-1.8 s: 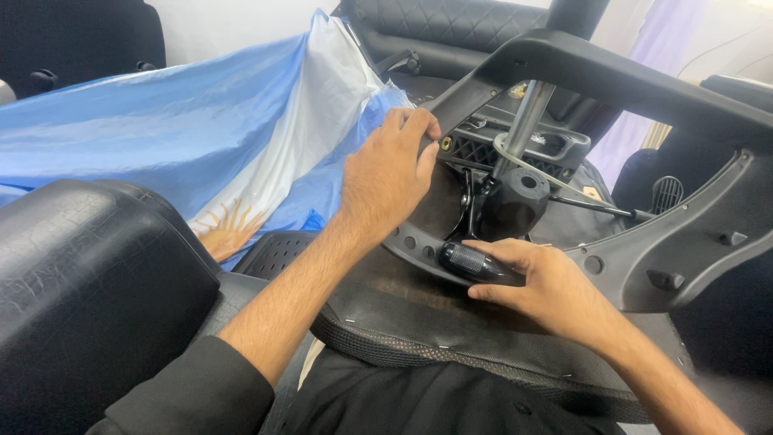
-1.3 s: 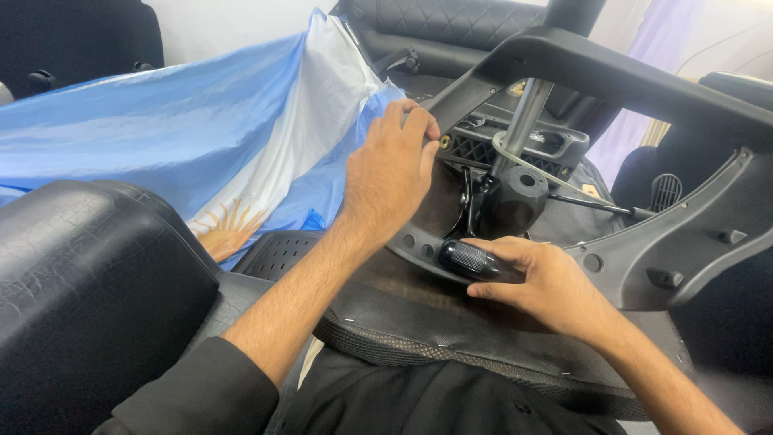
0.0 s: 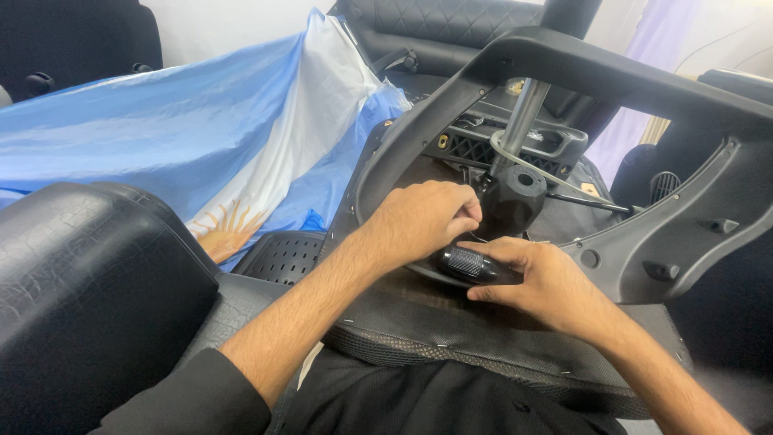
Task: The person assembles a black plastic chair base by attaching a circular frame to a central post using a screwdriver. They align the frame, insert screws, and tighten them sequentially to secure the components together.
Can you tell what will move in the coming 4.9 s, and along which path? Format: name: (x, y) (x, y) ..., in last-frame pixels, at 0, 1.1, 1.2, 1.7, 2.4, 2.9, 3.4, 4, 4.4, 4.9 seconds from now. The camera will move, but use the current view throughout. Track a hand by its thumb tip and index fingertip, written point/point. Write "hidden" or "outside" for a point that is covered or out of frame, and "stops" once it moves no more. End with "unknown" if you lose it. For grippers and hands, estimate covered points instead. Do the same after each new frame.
black plastic armrest frame: (611, 77) (610, 82) (609, 82) (605, 81) (586, 87) (578, 90) stops
black-handled screwdriver: (479, 266) (477, 275) (478, 278) (481, 279) (649, 110) (587, 56) (571, 59) (568, 56) (558, 51) (560, 56)
left hand: (474, 224)/(469, 221) (457, 125)/(455, 104) (455, 98)/(440, 60) (455, 107)/(455, 125) (452, 114)/(460, 104) (448, 120)/(452, 106) (446, 121)/(450, 110) stops
right hand: (467, 298)/(458, 243) (470, 306)/(455, 249) (470, 310)/(453, 252) (473, 310)/(459, 256) (612, 136)/(632, 108) (558, 72)/(597, 33) (539, 75)/(575, 41) (536, 75)/(569, 48) (527, 74)/(559, 38) (532, 84)/(544, 44)

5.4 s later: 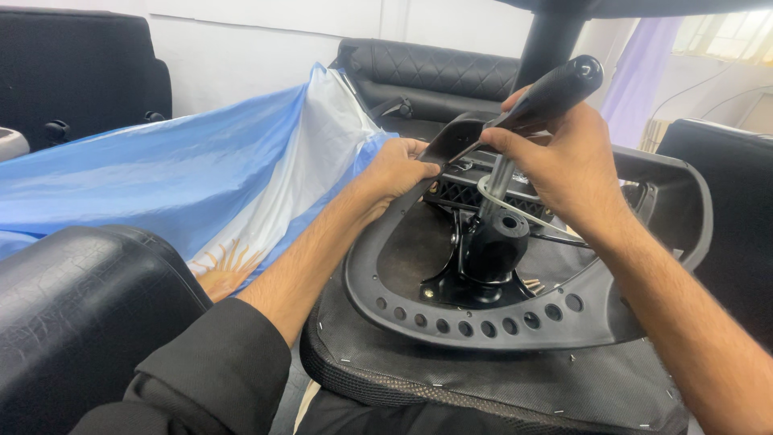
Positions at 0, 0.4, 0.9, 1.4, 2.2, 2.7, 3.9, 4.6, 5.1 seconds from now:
right hand: (491, 136)/(512, 112) (500, 143)/(508, 97) (486, 146)/(503, 118) (487, 146)/(494, 107) (493, 137)/(507, 100) (494, 137)/(513, 97) (495, 134)/(512, 121) (496, 134)/(503, 122) (501, 139)/(516, 104)

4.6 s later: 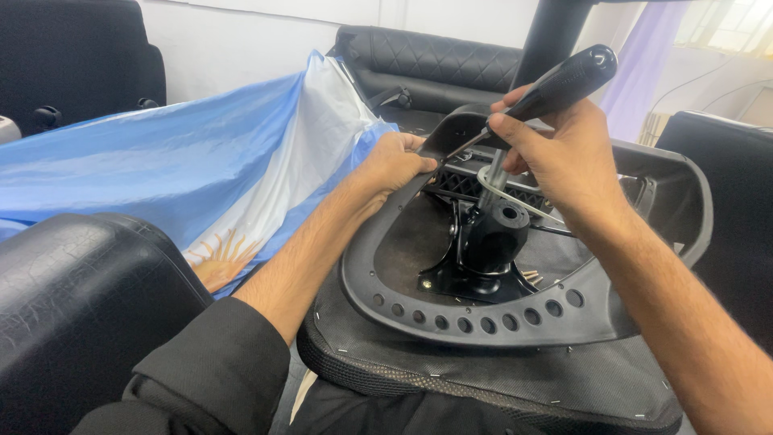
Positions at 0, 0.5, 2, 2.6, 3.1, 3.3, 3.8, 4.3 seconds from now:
right hand: (499, 123)/(505, 111) (504, 129)/(519, 92) (493, 123)/(511, 109) (497, 115)/(505, 101) (502, 126)/(515, 87) (502, 117)/(506, 97) (503, 131)/(514, 94) (503, 128)/(511, 123)

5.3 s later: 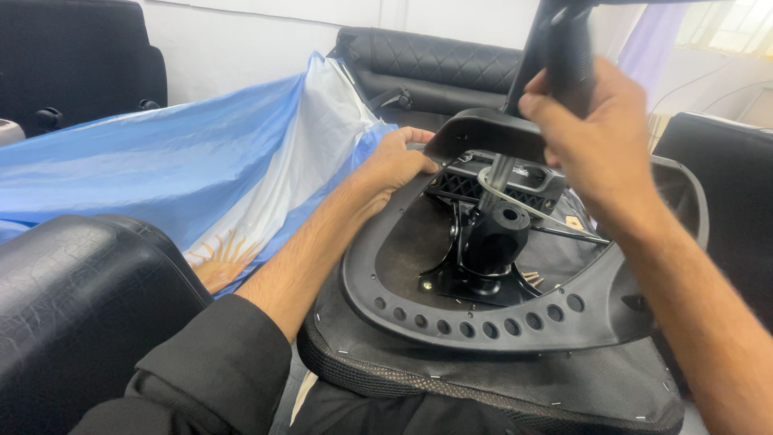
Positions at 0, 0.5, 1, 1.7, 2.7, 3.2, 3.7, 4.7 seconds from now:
black plastic armrest frame: (541, 140) (561, 145) (562, 145) (562, 144) (562, 146) (562, 145) (561, 148) (562, 152)
black-handled screwdriver: (568, 60) (462, 148) (459, 150) (457, 153) (453, 155) (469, 149) (488, 215) (446, 240)
right hand: (525, 103)/(529, 99) (445, 164)/(465, 164) (452, 163)/(461, 164) (447, 165)/(460, 164) (442, 169)/(459, 165) (461, 166)/(474, 160) (466, 244)/(465, 237) (440, 171)/(441, 176)

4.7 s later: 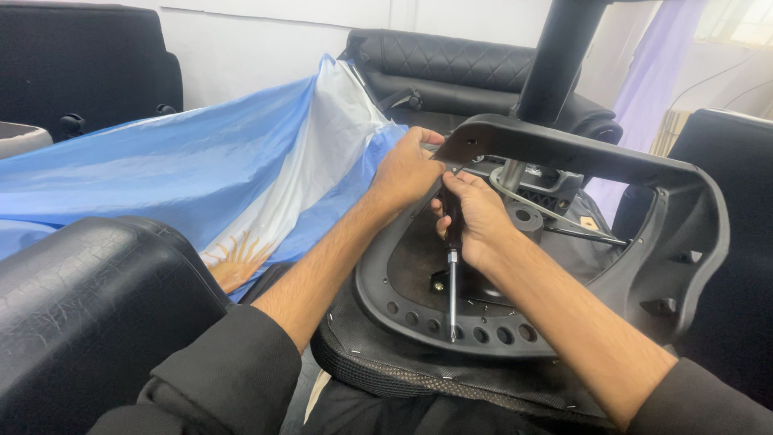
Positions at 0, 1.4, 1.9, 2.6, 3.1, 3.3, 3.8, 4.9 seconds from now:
black plastic armrest frame: (570, 150) (568, 152) (568, 149) (563, 151) (561, 158) (560, 158) (560, 161) (564, 164)
black-handled screwdriver: (453, 239) (454, 245) (453, 251) (453, 247) (454, 253) (457, 253) (458, 253) (605, 285)
left hand: (442, 167)/(437, 141) (451, 173)/(443, 174) (453, 171)/(443, 171) (452, 170)/(442, 168) (443, 231)/(426, 230) (446, 244)/(423, 249) (437, 292)/(426, 284) (398, 235)/(394, 188)
right hand: (446, 170)/(448, 176) (436, 185)/(442, 176) (444, 187)/(440, 175) (458, 171)/(440, 178) (454, 178)/(439, 185) (447, 177)/(442, 183) (440, 184)/(439, 190) (561, 220)/(536, 207)

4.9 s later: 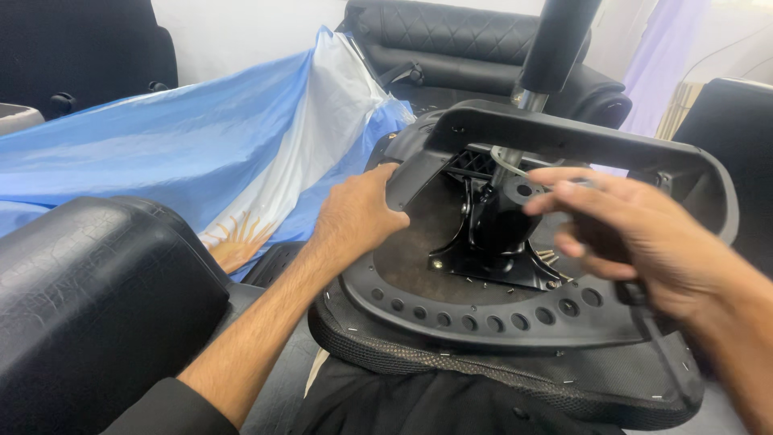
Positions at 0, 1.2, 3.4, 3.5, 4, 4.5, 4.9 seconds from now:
black plastic armrest frame: (574, 139) (540, 131) (521, 140) stops
black-handled screwdriver: (614, 263) (672, 348) (683, 248) (677, 249) (676, 245) stops
left hand: (399, 216)/(396, 167) (353, 142)/(365, 105) (572, 322)/(538, 284) (573, 322)/(538, 284) (572, 322)/(537, 267) stops
right hand: (570, 197)/(543, 185) (640, 257)/(639, 276) outside/(720, 236) (761, 230)/(712, 239) (667, 246)/(712, 221) (659, 248)/(687, 230) (646, 240)/(656, 248)

